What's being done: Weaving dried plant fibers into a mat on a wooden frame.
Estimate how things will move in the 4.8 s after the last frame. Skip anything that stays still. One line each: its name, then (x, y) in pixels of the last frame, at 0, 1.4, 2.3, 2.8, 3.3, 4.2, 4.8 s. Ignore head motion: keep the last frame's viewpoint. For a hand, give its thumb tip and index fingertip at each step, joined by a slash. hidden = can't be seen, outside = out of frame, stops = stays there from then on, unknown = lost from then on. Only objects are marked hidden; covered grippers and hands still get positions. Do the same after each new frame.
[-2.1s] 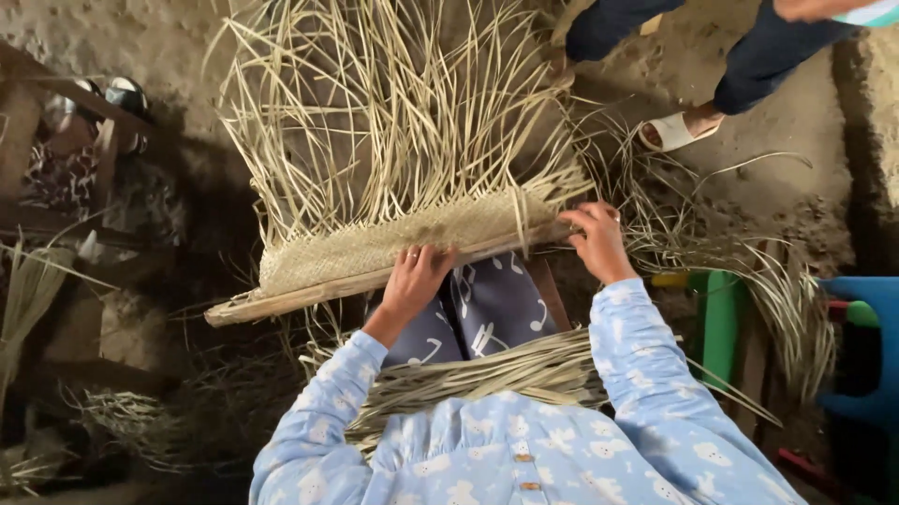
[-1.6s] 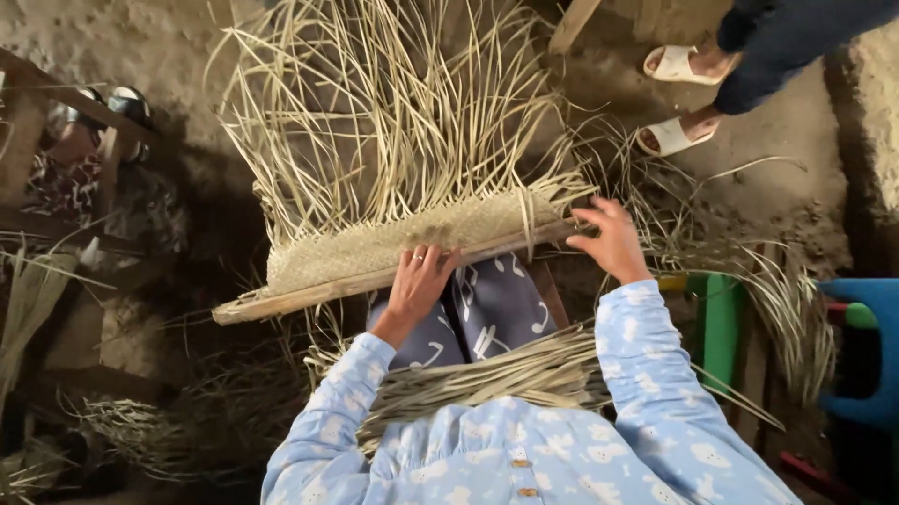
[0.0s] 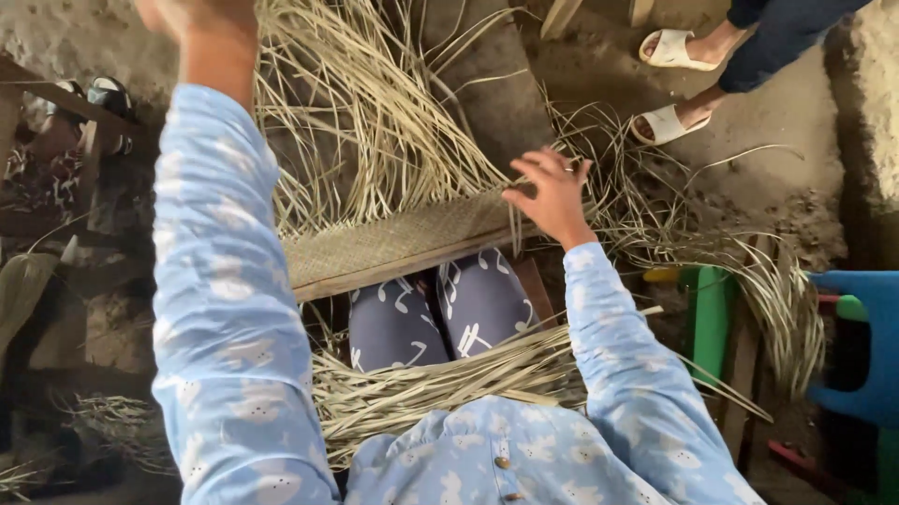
woven fiber mat on wooden frame: (407, 238) (395, 243) (386, 238) stops
left hand: (230, 42)/(227, 30) (502, 182)/(504, 191) (507, 186)/(507, 190) (512, 192)/(509, 193) (512, 192)/(511, 194) (514, 184)/(508, 191) (514, 188)/(517, 194)
right hand: (509, 187)/(517, 166) (542, 185)/(541, 195) (533, 185)/(539, 185) (530, 199)/(530, 198) (534, 193)/(541, 193) (512, 218)/(516, 215) (535, 190)/(540, 193)

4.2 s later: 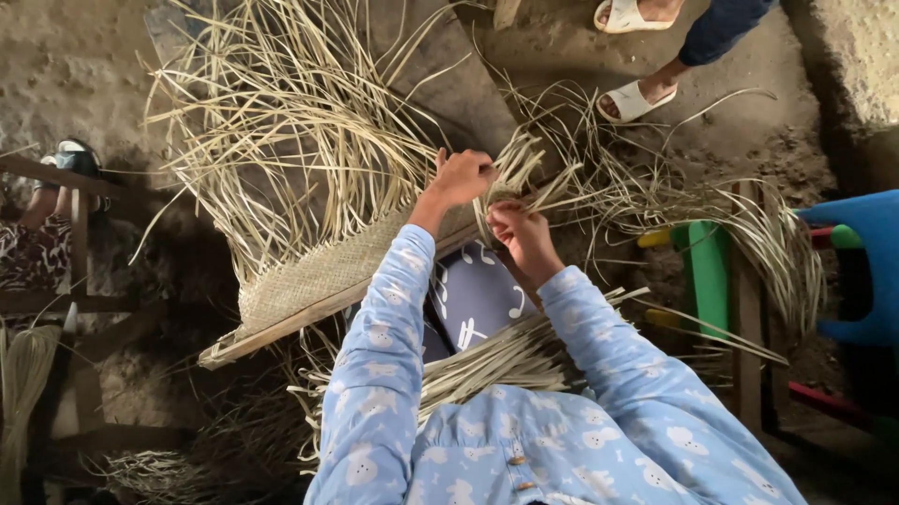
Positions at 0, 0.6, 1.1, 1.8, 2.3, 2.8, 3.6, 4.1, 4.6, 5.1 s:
woven fiber mat on wooden frame: (372, 251) (376, 249) (377, 250) (379, 252) (388, 258) (385, 263) (381, 257) (387, 258) (390, 251) (387, 238)
small bunch of loose fiber strands: hidden hidden hidden hidden (591, 185) (619, 217) (610, 201) (629, 231) (741, 260) hidden
left hand: (493, 173)/(488, 181) (493, 177)/(497, 182) (506, 177)/(500, 175) (517, 183)/(510, 181) (522, 181)/(516, 186) (529, 194)/(515, 190) (526, 184)/(512, 169) (523, 245)/(538, 220) (517, 251)/(534, 230) (378, 288)/(389, 276)
right hand: (496, 208)/(500, 204) (514, 176)/(520, 178) (521, 184)/(522, 180) (521, 200)/(522, 195) (533, 198)/(537, 189) (524, 213)/(527, 209) (513, 221)/(512, 216) (659, 211)/(650, 219) (768, 260)/(806, 270) (482, 298)/(473, 284)

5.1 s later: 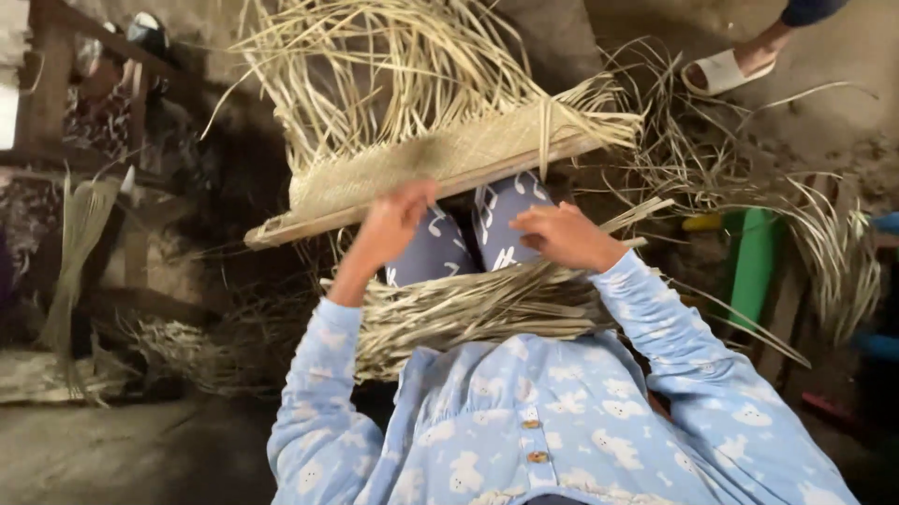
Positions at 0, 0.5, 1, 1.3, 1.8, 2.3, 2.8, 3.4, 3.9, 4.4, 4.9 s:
woven fiber mat on wooden frame: (438, 161) (438, 161) (438, 161) (438, 161) (438, 161) (438, 161) (438, 161) (438, 161) (438, 161) (454, 157) (454, 144)
bundle of dried fiber strips: (478, 306) (484, 323) (488, 299) (487, 280) (496, 312) (500, 315) (500, 320) (497, 319) (505, 314) stops
small flat wooden stick: hidden hidden hidden hidden hidden (555, 236) (737, 193) (626, 192) (591, 220) hidden hidden
left hand: (426, 205)/(438, 195) (471, 329)/(474, 306) (481, 324)/(488, 295) (482, 287)/(485, 252) (469, 337)/(491, 271) (478, 319)/(494, 277) (471, 330)/(492, 289) (493, 332)/(511, 298) (467, 260)/(482, 229) (460, 179)/(469, 163) (472, 170)/(488, 151)
right hand: (524, 239)/(516, 225) (531, 291)/(517, 282) (505, 258)/(491, 255) (520, 283)/(496, 228) (525, 287)/(525, 289) (571, 258)/(561, 236) (716, 202)/(709, 198) (597, 198)/(608, 194) (579, 230)/(583, 226) (607, 219)/(614, 211) (606, 236)/(604, 219)

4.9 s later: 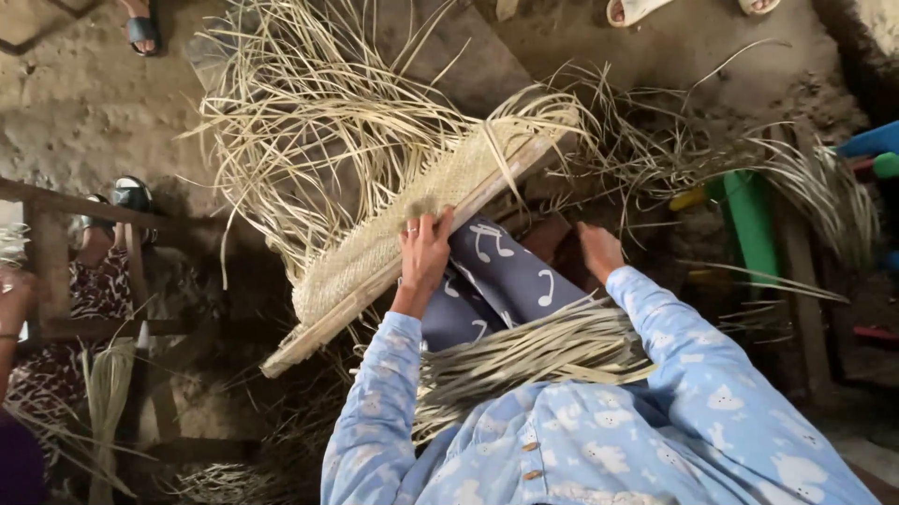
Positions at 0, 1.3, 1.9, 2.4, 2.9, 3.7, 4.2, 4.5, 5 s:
woven fiber mat on wooden frame: (419, 210) (401, 251) (412, 252) (393, 257) (389, 260) stops
left hand: (442, 229)/(450, 209) (464, 205)/(455, 205) (507, 226)/(510, 195) (522, 188)/(517, 175) (537, 169)/(536, 165) (551, 161)/(541, 172) (560, 162)/(547, 173) (548, 171)/(537, 180) (541, 173)/(534, 180)
right hand: (590, 247)/(583, 232) (514, 229)/(515, 211) (545, 184)/(562, 181) (543, 190)/(579, 177) (544, 192)/(548, 176) (544, 194)/(540, 191) (547, 192)/(546, 191) (548, 188)/(547, 187) (547, 188)/(542, 184)

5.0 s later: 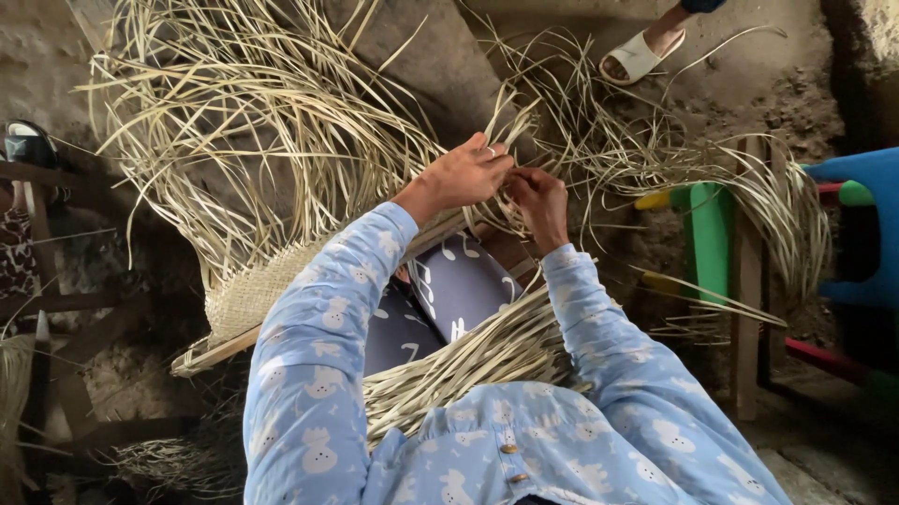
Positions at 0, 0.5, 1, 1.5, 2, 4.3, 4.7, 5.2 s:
woven fiber mat on wooden frame: (341, 252) (345, 252) (346, 254) (365, 252) (354, 245) (352, 244) stops
long dried fiber strip: hidden hidden hidden hidden hidden (655, 87) (724, 87) (728, 107)
left hand: (505, 163)/(498, 170) (505, 167)/(501, 174) (502, 175)/(499, 181) (191, 26)/(179, 1) (512, 161)/(472, 157) (496, 164)/(492, 162) stops
right hand: (513, 178)/(508, 173) (506, 177)/(506, 172) (511, 177)/(513, 167) (514, 187)/(512, 178) (509, 181)/(507, 170) (766, 61)/(724, 30) (507, 167)/(509, 165) (508, 171)/(509, 165)

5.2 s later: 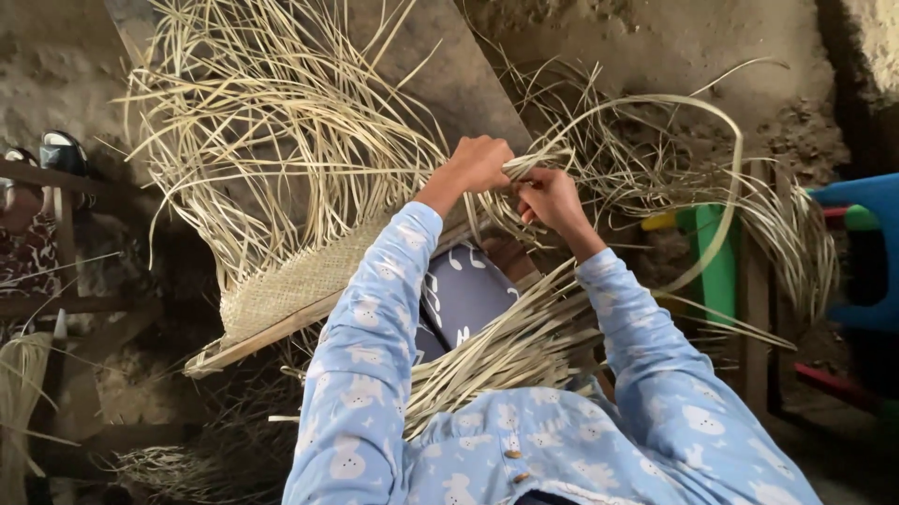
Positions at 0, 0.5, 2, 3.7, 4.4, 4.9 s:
long dried fiber strip: (736, 133) (741, 108) (757, 101) (685, 93) hidden hidden
left hand: (504, 178)/(495, 178) (516, 171)/(497, 177) (525, 169)/(499, 164) (458, 165)/(460, 173) (463, 157)/(457, 175) (460, 156)/(461, 168)
right hand: (516, 189)/(517, 183) (517, 183)/(517, 183) (510, 183)/(513, 186) (731, 72)/(737, 73) (482, 153)/(489, 154) (476, 158)/(479, 156)

